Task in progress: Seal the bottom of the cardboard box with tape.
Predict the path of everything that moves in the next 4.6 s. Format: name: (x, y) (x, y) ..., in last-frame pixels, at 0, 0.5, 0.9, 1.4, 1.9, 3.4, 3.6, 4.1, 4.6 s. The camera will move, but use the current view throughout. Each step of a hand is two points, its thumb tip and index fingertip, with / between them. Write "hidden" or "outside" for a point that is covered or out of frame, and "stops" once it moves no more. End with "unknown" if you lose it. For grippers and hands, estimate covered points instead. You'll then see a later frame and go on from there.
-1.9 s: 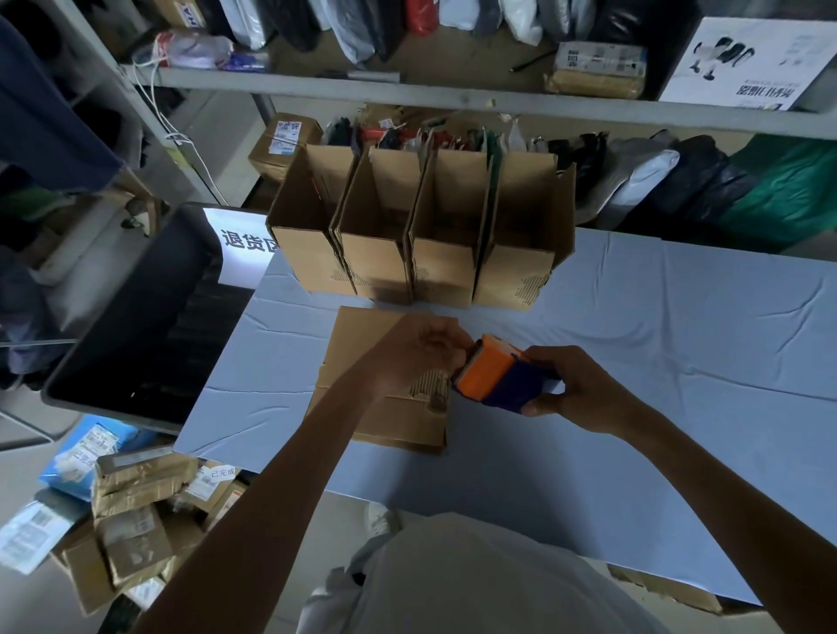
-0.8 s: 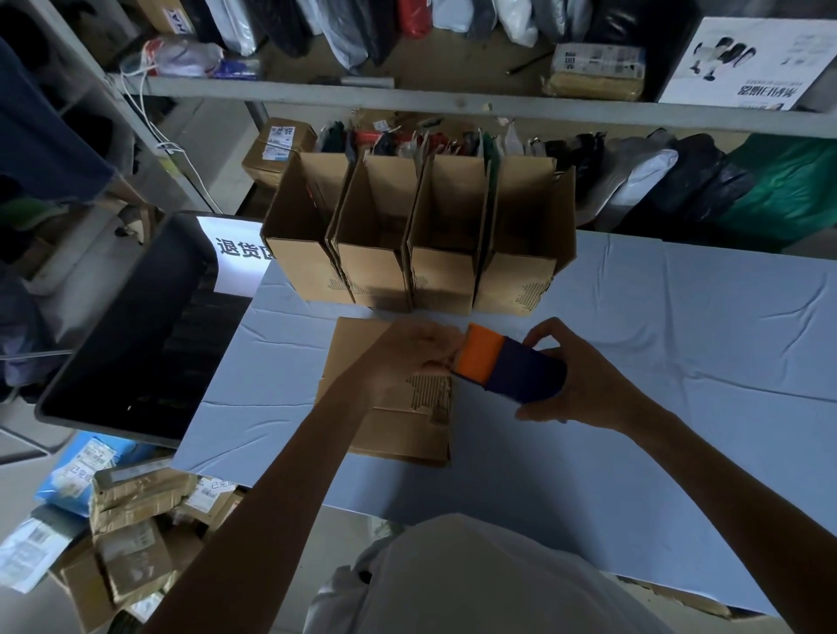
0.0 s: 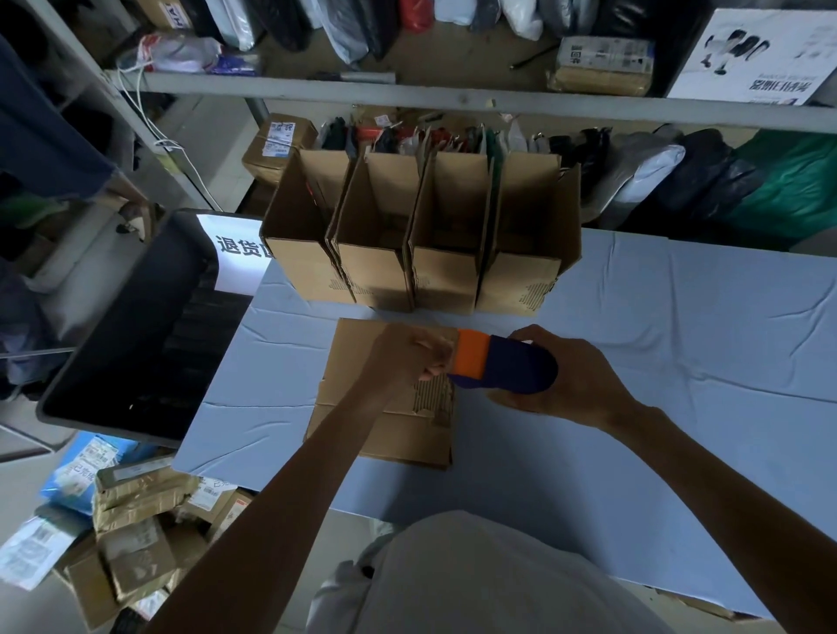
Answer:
orange and blue tape dispenser: (502, 362) (520, 381) (523, 384) (516, 383) (494, 385) (524, 384) (519, 367) (506, 360) (499, 367)
left hand: (434, 351)/(439, 350) (410, 361)/(412, 377) (422, 367)/(426, 381) (438, 364)/(430, 368) (445, 376)/(426, 367) (447, 376)/(460, 370) (457, 369)/(467, 364) (458, 335)/(467, 349) (437, 354)/(451, 354)
right hand: (496, 401)/(505, 339) (523, 420)/(522, 373) (528, 418)/(525, 371) (524, 410)/(518, 363) (511, 409)/(508, 380) (537, 407)/(539, 379) (528, 394)/(526, 358) (504, 395)/(512, 331) (500, 401)/(500, 337)

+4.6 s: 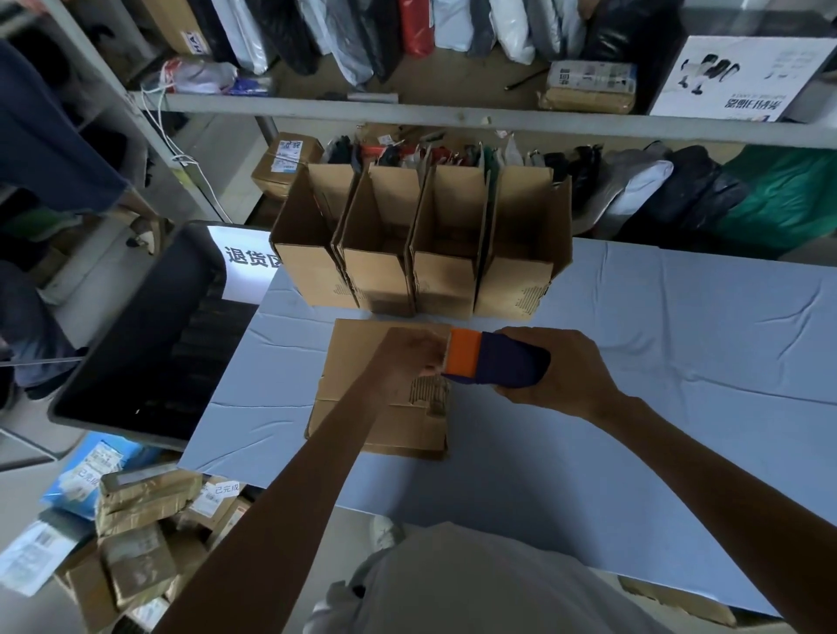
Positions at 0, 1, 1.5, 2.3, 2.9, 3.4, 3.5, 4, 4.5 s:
orange and blue tape dispenser: (494, 358) (525, 388) (517, 392) (548, 382) (523, 372) (510, 381) (511, 375) (542, 396) (542, 396)
brown cardboard box: (382, 387) (382, 387) (384, 384) (383, 381) (385, 379) (388, 380) (401, 370) (421, 358) (412, 370)
left hand: (437, 349)/(449, 349) (422, 385)/(419, 384) (436, 378)/(426, 360) (438, 391)/(445, 375) (443, 376)/(445, 352) (453, 356)/(442, 314) (454, 331)/(435, 287) (423, 346)/(368, 302) (412, 353)/(350, 321)
right hand: (495, 392)/(495, 332) (536, 414)/(527, 372) (530, 416)/(518, 376) (514, 394)/(502, 379) (544, 390)/(531, 363) (508, 406)/(523, 390) (492, 371)/(508, 358) (426, 350)/(476, 310) (432, 335)/(454, 310)

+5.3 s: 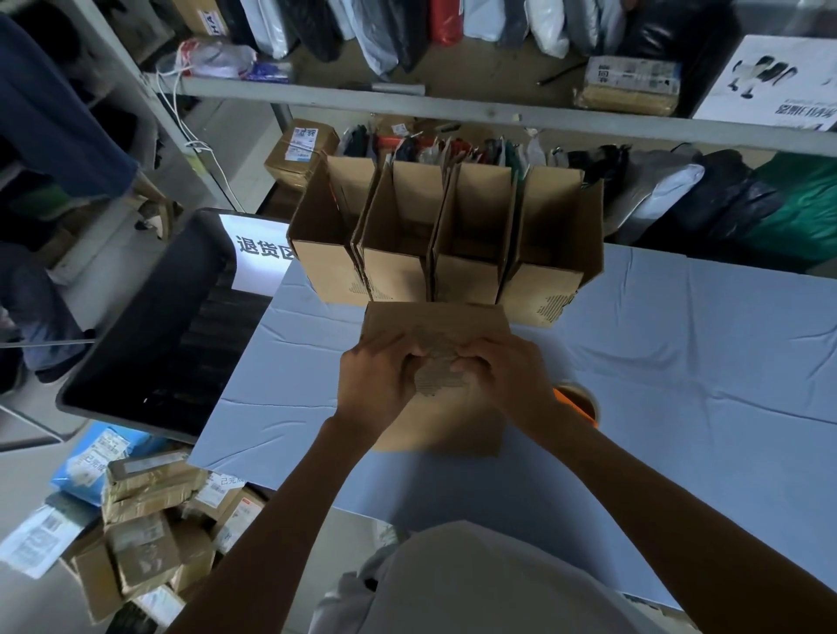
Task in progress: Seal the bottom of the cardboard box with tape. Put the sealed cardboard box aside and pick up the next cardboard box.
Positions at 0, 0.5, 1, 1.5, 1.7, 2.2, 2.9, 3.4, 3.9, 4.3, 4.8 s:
brown cardboard box: (434, 379) (433, 376) (433, 371) (488, 334) (545, 313) (684, 339) (694, 280) (690, 270) (691, 269) (708, 267) (708, 267)
brown cardboard box: (553, 246) (553, 246) (553, 246) (553, 246) (553, 246) (553, 246) (553, 246) (553, 246) (587, 223) (565, 236) (611, 265)
left hand: (417, 357)/(416, 360) (405, 354)/(413, 351) (417, 362)/(415, 331) (419, 283)/(422, 267) (485, 247)/(478, 231) (723, 300)/(718, 292) (696, 276)/(686, 239) (703, 256)/(691, 227) (658, 213)/(659, 207) (569, 288)/(564, 278) (637, 192)/(627, 151)
right hand: (453, 356)/(454, 358) (436, 345)/(443, 351) (464, 352)/(457, 326) (559, 300)/(550, 275) (640, 309)/(631, 271) (794, 324)/(793, 282) (780, 316)/(809, 242) (770, 278)/(793, 215) (753, 259)/(794, 204) (611, 290)/(594, 252) (657, 241)/(646, 251)

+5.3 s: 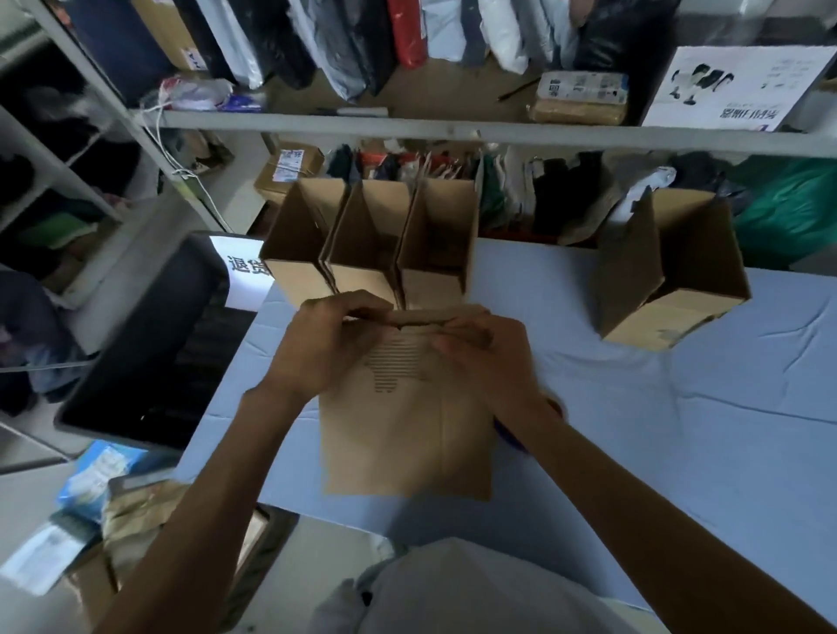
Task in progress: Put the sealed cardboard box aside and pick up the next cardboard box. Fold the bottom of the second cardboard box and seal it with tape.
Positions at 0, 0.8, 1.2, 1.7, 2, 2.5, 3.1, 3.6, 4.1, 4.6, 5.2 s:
orange and blue tape dispenser: (526, 425) (526, 425) (526, 425) (526, 425) (526, 425) (511, 406) (474, 374) (464, 366) (453, 365) (473, 395) (477, 400)
brown cardboard box: (407, 399) (360, 404) (350, 411) (344, 402) stops
left hand: (388, 331)/(393, 316) (413, 360)/(419, 348) (394, 354)/(399, 346) (407, 369)/(410, 359) (413, 370)/(402, 338) (423, 381)/(415, 344) (438, 347)/(446, 353) (412, 355)/(416, 356) (402, 350)/(402, 356) (364, 364)/(367, 376) (399, 380)/(376, 360)
right hand: (437, 337)/(436, 335) (399, 396)/(435, 402) (397, 367)/(409, 372) (405, 401)/(412, 417) (411, 410)/(416, 425) (494, 433)/(523, 404) (482, 405)/(480, 361) (452, 399)/(469, 357) (444, 401)/(456, 355) (483, 423)/(486, 397) (497, 427)/(496, 406)

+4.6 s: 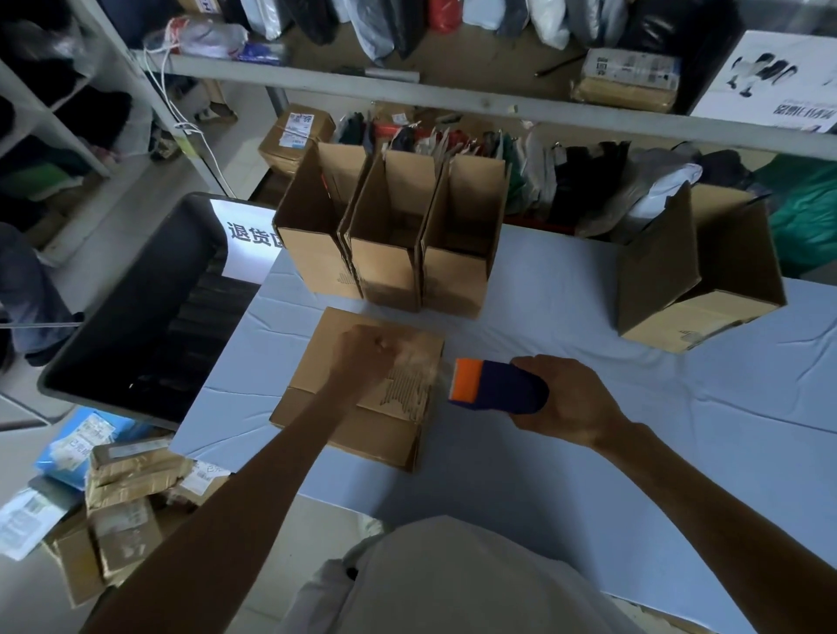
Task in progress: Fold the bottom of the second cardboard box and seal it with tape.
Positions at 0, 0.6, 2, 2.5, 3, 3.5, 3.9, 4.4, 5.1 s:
orange and blue tape dispenser: (497, 386) (499, 390) (520, 383) (505, 377) (487, 406) (485, 413) (482, 412) (458, 413) (524, 393)
left hand: (383, 346)/(387, 360) (418, 365)/(394, 342) (436, 354)/(446, 339) (446, 355)/(455, 361) (373, 367)/(389, 381) (404, 383)/(398, 391) (408, 377)/(393, 385) (415, 388)/(391, 388) (421, 398)/(429, 398)
right hand: (508, 416)/(513, 389) (521, 420)/(521, 398) (523, 417)/(520, 368) (498, 410)/(504, 347) (505, 433)/(495, 400) (513, 438)/(501, 408) (506, 441)/(498, 405) (481, 434)/(480, 409) (520, 417)/(537, 389)

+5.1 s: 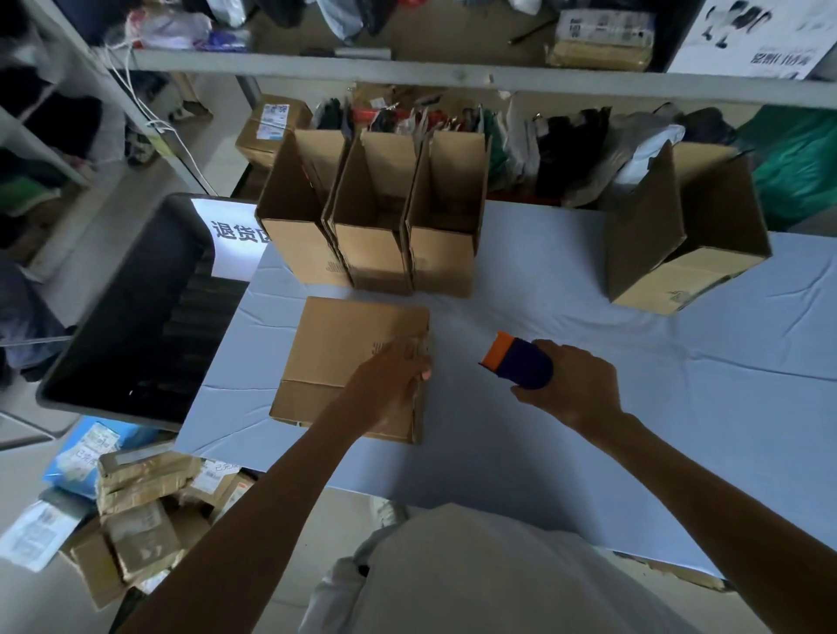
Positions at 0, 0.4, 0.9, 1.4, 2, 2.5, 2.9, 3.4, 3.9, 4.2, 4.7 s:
orange and blue tape dispenser: (517, 361) (497, 349) (515, 349) (469, 368) stops
brown cardboard box: (353, 369) (358, 367) (371, 347) (387, 366) (378, 363) (380, 360) (380, 360) (378, 357) (380, 363) (370, 366) (374, 359)
left hand: (418, 377)/(426, 377) (423, 322)/(413, 283) (413, 288)/(396, 258) (359, 328)/(319, 322) (372, 329)/(359, 316) (364, 335)/(360, 313) (365, 361)/(351, 308) (359, 319)/(352, 312) (339, 286)/(334, 298) (296, 304)/(296, 315) (333, 350)/(304, 260)
right hand: (517, 388)/(532, 359) (511, 391)/(511, 336) (454, 358)/(463, 364) (396, 332)/(421, 289) (373, 337)/(379, 333) (380, 326)/(391, 316) (406, 365)/(398, 310) (382, 319)/(387, 309) (392, 305)/(411, 272) (442, 409)/(434, 363) (443, 302)/(440, 309)

